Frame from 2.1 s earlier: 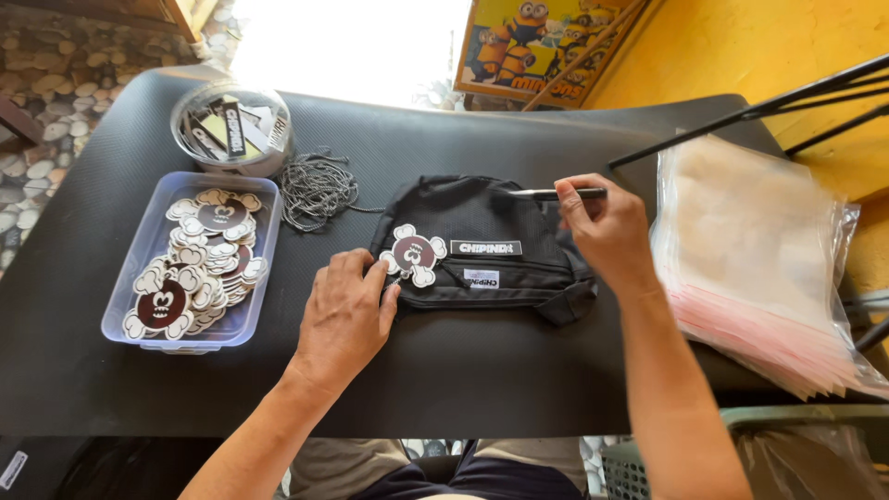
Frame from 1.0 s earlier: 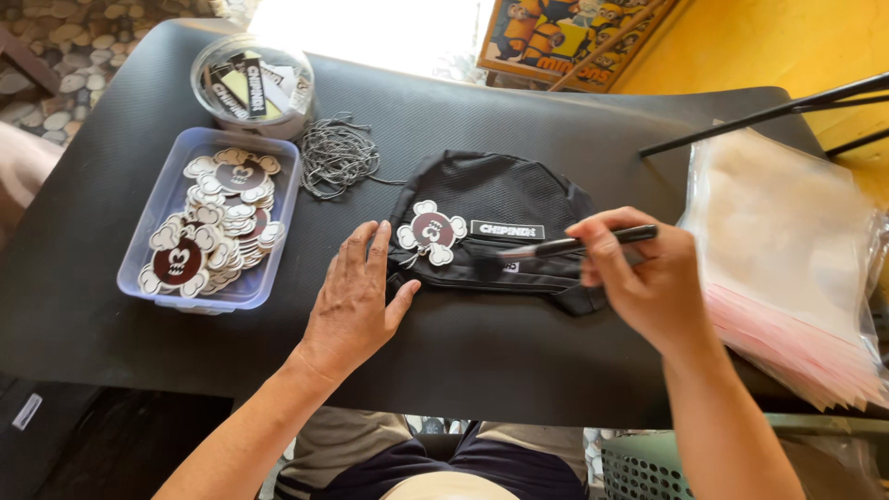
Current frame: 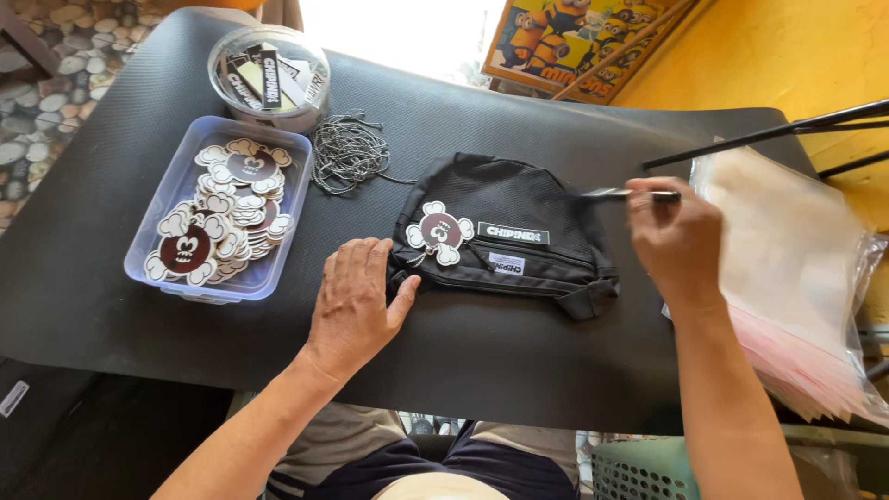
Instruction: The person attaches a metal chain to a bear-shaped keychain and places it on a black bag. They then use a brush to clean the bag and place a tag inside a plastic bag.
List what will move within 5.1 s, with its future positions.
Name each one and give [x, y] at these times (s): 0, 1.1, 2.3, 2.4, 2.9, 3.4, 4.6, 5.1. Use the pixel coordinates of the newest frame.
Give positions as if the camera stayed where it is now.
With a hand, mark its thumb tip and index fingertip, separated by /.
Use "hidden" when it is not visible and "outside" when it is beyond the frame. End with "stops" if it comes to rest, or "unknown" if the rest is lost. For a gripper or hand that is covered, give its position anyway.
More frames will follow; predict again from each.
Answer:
black waist bag with tags: [506, 229] [506, 229] [510, 229] [510, 236] [529, 265] [527, 265] [569, 272] [621, 288]
black makeup brush: [618, 196] [647, 266] [698, 269] stops
left hand: [418, 280]/[388, 245] [411, 281]/[386, 249] [411, 269]/[393, 239] [407, 254]/[392, 221] [436, 177]/[426, 155] [456, 166]/[435, 137] [480, 171]/[470, 141] [511, 202]/[511, 184]
right hand: [637, 183]/[632, 189] [624, 256]/[626, 270] [605, 268]/[605, 239] [605, 283]/[605, 264] [549, 390]/[553, 364] [524, 392]/[520, 364] [787, 282]/[791, 268] [783, 295]/[783, 287]

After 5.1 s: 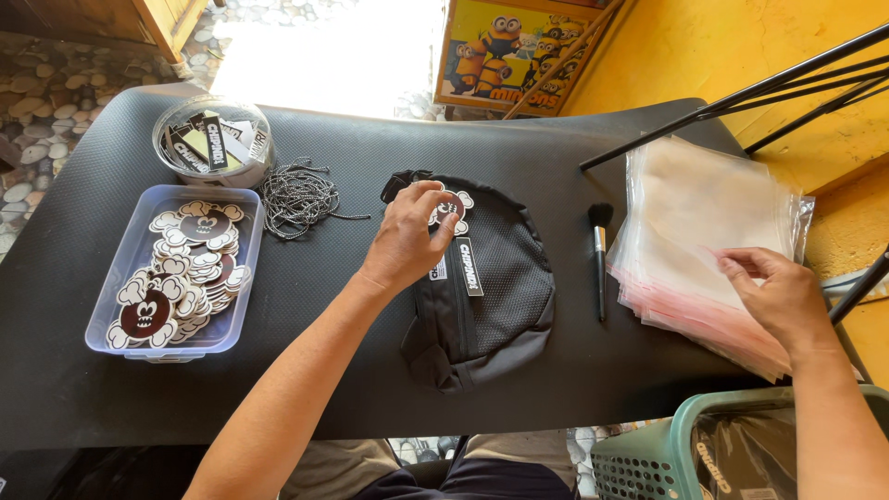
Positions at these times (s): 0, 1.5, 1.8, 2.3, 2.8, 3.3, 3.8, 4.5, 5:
clear zip plastic bag: [708, 215] [712, 215] [712, 217] [710, 213] [693, 216] [691, 216] [693, 217] [688, 222] [667, 218]
left hand: [454, 219]/[453, 203] [466, 238]/[466, 231] [474, 241]/[473, 233] [530, 246]/[529, 232] [641, 276]/[633, 242] [624, 258]/[623, 263] [617, 262]/[619, 264] [606, 243]/[608, 240] [556, 228]/[555, 224]
right hand: [721, 265]/[722, 258] [746, 257]/[751, 246] [736, 264]/[745, 252] [760, 238]/[766, 231] [660, 271]/[660, 263] [661, 276]/[654, 271] [656, 295]/[644, 281] [742, 284]/[749, 284] [720, 256]/[710, 248]

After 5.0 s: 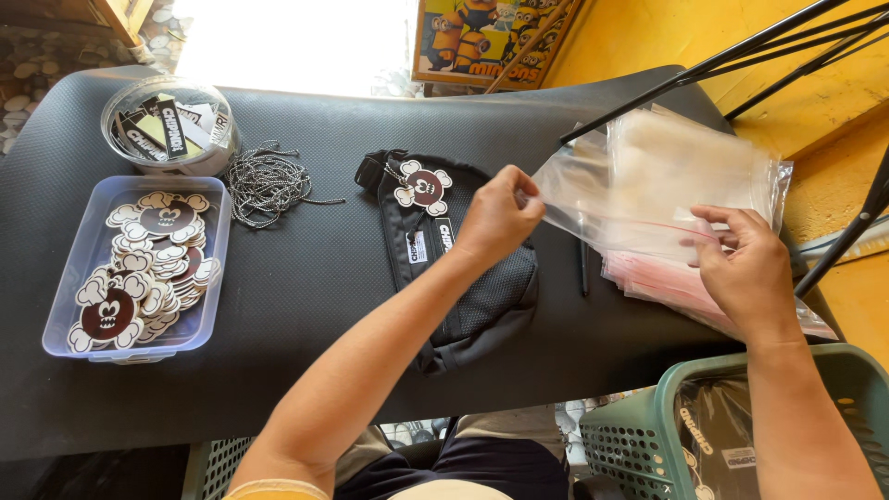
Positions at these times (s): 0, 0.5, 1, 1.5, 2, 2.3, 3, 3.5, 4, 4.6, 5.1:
black waist bag with tags: [447, 244] [447, 244] [447, 244] [447, 244] [447, 244] [447, 244] [447, 244] [450, 262] [449, 255] [424, 250] [420, 243]
clear zip plastic bag: [646, 187] [514, 72] [461, 106] [475, 39] [440, 98] [427, 116] [428, 125] [431, 130] [435, 129] [422, 130] [417, 131]
left hand: [535, 203]/[534, 200] [433, 28]/[416, 36] [392, 130]/[378, 135] [418, 49]/[418, 57] [369, 131]/[361, 127] [365, 129]/[356, 122] [362, 155]/[353, 155] [365, 158]/[355, 157] [376, 165]/[366, 163] [382, 187]/[376, 185] [385, 187]/[373, 184]
right hand: [699, 224]/[689, 217] [604, 26]/[612, 2] [534, 119]/[531, 125] [538, 50]/[521, 33] [491, 142]/[497, 142] [478, 133]/[491, 136] [493, 158]/[504, 159] [494, 195]/[504, 180] [516, 185]/[524, 185] [498, 196]/[520, 159] [486, 187]/[493, 171]

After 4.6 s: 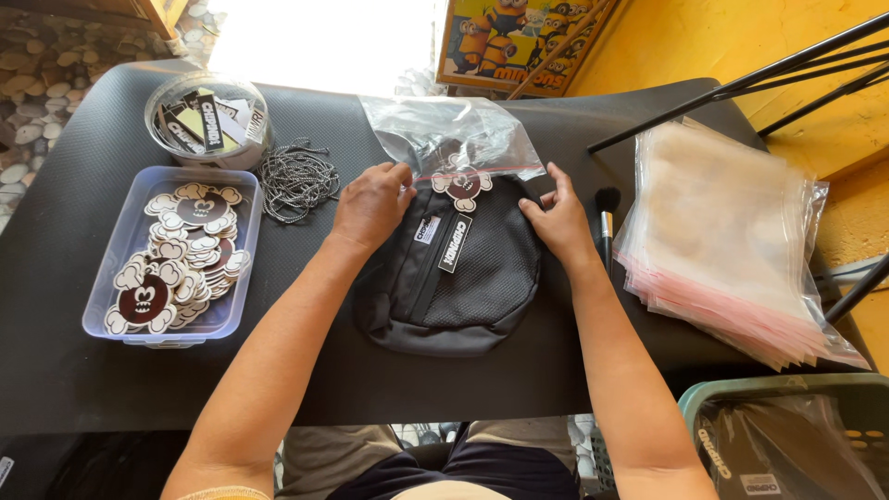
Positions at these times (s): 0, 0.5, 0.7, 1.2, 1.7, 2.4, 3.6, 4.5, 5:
black waist bag with tags: [456, 257] [459, 249] [459, 249] [456, 266] [457, 271] [463, 254] [465, 259] [477, 275] [478, 228]
clear zip plastic bag: [454, 136] [449, 136] [451, 136] [468, 147] [468, 153] [462, 151] [464, 157] [483, 187] [479, 176]
left hand: [411, 190]/[406, 188] [415, 191]/[403, 187] [415, 193]/[402, 186] [412, 206]/[406, 201] [410, 212]/[404, 206] [409, 211]/[406, 205] [412, 221]/[406, 211] [409, 260]/[408, 248] [408, 258]/[408, 250]
right hand: [525, 204]/[549, 168] [513, 195]/[521, 179] [513, 195]/[525, 181] [523, 214]/[541, 207] [540, 246]/[556, 226] [536, 217]/[540, 192] [530, 232]/[541, 213] [495, 408]/[512, 334] [514, 298]/[517, 282]

